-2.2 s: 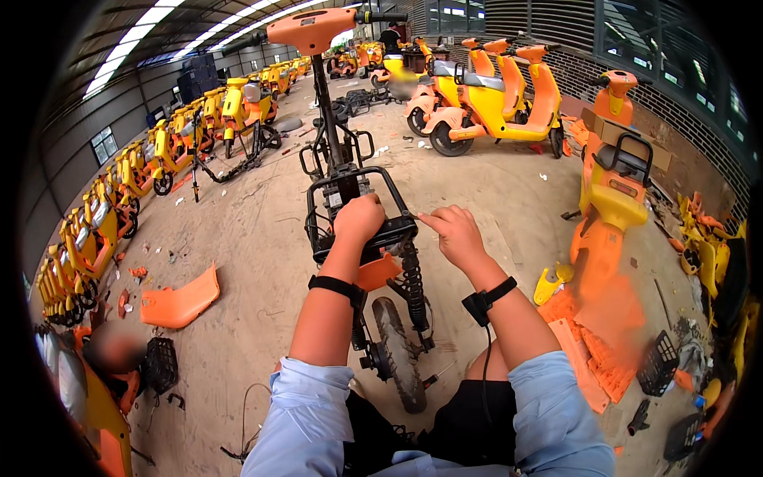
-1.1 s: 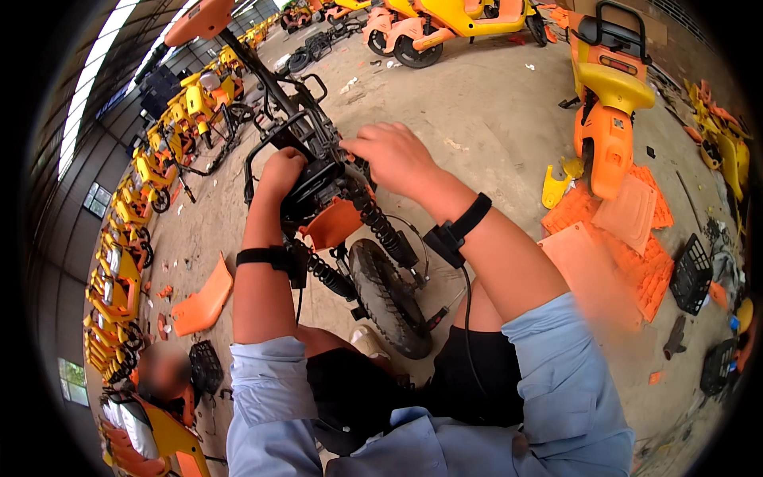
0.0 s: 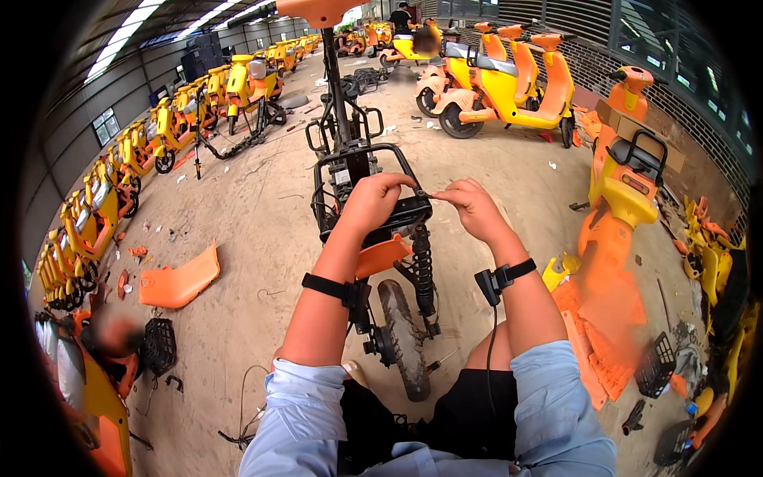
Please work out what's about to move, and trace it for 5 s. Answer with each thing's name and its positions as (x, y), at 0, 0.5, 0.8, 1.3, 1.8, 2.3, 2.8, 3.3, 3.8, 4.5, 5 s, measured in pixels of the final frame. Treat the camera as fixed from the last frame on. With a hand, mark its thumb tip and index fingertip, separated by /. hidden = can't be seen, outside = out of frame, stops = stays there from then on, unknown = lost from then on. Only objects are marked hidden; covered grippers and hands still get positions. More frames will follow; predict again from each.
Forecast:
left hand: (398, 188)/(410, 185) (379, 182)/(393, 181) (375, 181)/(389, 180) (386, 188)/(398, 185) (390, 199)/(402, 195) (390, 198)/(402, 194) (398, 202)/(414, 193) (394, 202)/(409, 192) (395, 199)/(411, 183) (396, 202)/(412, 192) (397, 200)/(411, 191)
right hand: (455, 200)/(434, 194) (434, 223)/(429, 209) (420, 223)/(423, 206) (443, 205)/(432, 193) (451, 208)/(432, 199) (449, 199)/(429, 189) (445, 197)/(426, 188) (444, 218)/(433, 204) (448, 215)/(437, 199) (448, 198)/(429, 189) (445, 223)/(436, 210)

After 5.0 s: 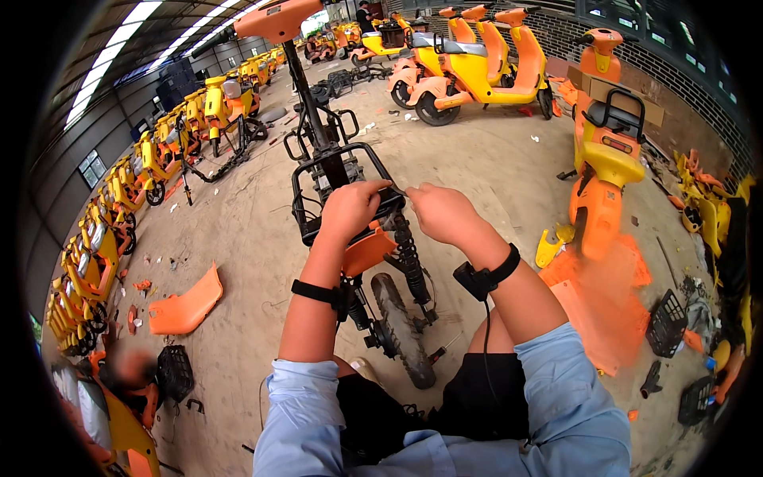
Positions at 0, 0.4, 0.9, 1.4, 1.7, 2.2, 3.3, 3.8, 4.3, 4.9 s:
right hand: (423, 209)/(412, 197) (410, 210)/(403, 190) (432, 183)/(410, 179) (433, 184)/(413, 179) (425, 184)/(412, 179) (423, 195)/(415, 189) (430, 192)/(415, 187) (433, 187)/(419, 177) (423, 205)/(424, 201) (421, 192)/(415, 185)

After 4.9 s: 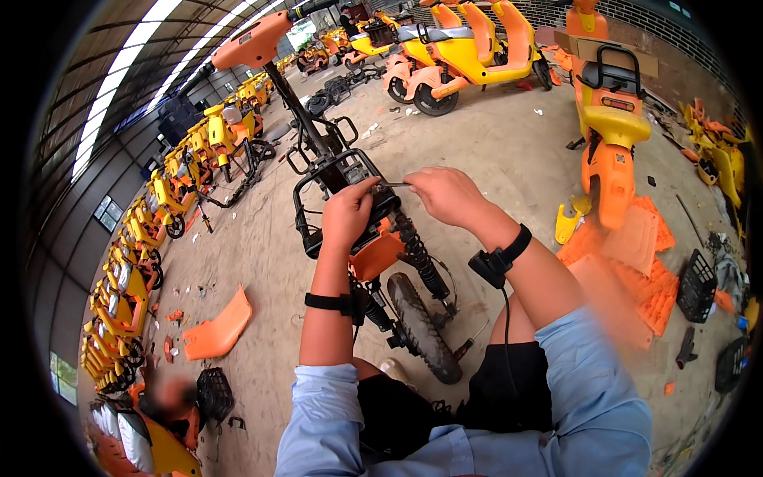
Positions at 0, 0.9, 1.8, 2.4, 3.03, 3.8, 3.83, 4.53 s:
left hand: (368, 194)/(375, 181) (370, 198)/(377, 187) (373, 198)/(380, 187) (370, 198)/(377, 188) (366, 194)/(375, 185) (350, 187)/(354, 185) stops
right hand: (414, 191)/(408, 185) (422, 179)/(403, 174) (420, 203)/(418, 191) (393, 202)/(411, 197) (387, 206)/(410, 205) (390, 209)/(412, 200) (390, 208)/(413, 200) (383, 207)/(411, 202)

